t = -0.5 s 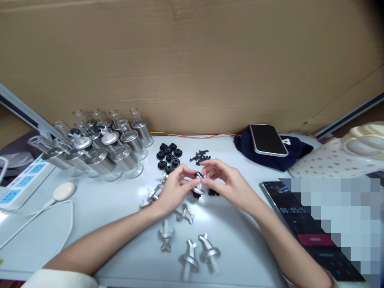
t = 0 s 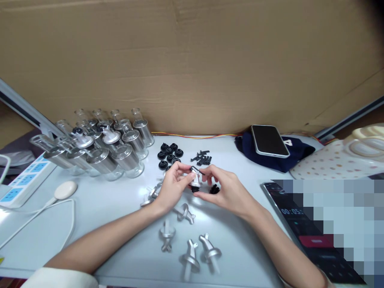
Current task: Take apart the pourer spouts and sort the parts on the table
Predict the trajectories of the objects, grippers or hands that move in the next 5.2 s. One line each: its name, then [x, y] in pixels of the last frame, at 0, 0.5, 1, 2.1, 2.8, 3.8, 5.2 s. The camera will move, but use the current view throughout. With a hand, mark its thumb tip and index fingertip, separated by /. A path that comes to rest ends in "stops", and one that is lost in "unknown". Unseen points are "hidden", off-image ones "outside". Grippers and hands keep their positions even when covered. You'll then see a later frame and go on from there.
silver pourer spout with black stopper and cap: [196, 179] [196, 181] [196, 181] [208, 172] [211, 168] [209, 170] [208, 216]
bare silver spout: [191, 259] [191, 259] [191, 259] [191, 259] [192, 266] hidden [162, 239]
bare silver spout: [211, 253] [211, 253] [211, 253] [211, 253] [213, 250] [192, 262] [174, 227]
left hand: [198, 174]/[190, 172] [199, 174]/[189, 174] [199, 172]/[189, 174] [193, 170]/[196, 165] [221, 257]/[207, 218] [195, 282]/[200, 243] unknown
right hand: [196, 193]/[202, 179] [195, 189]/[207, 187] [196, 188]/[208, 189] [212, 166]/[211, 166] [217, 162]/[216, 162] [215, 164]/[214, 164] [198, 204]/[201, 210]

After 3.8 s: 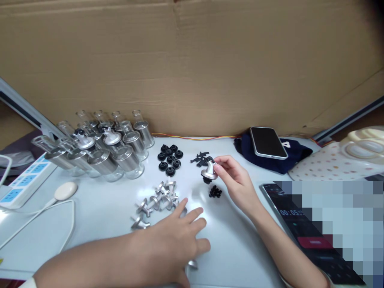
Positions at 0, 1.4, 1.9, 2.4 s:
silver pourer spout with black stopper and cap: [209, 171] [207, 217] [205, 214] [221, 174]
bare silver spout: [192, 263] [174, 227] stops
right hand: [214, 165]/[214, 166] [198, 204]/[201, 210] [195, 201]/[197, 208] [218, 162]/[217, 167]

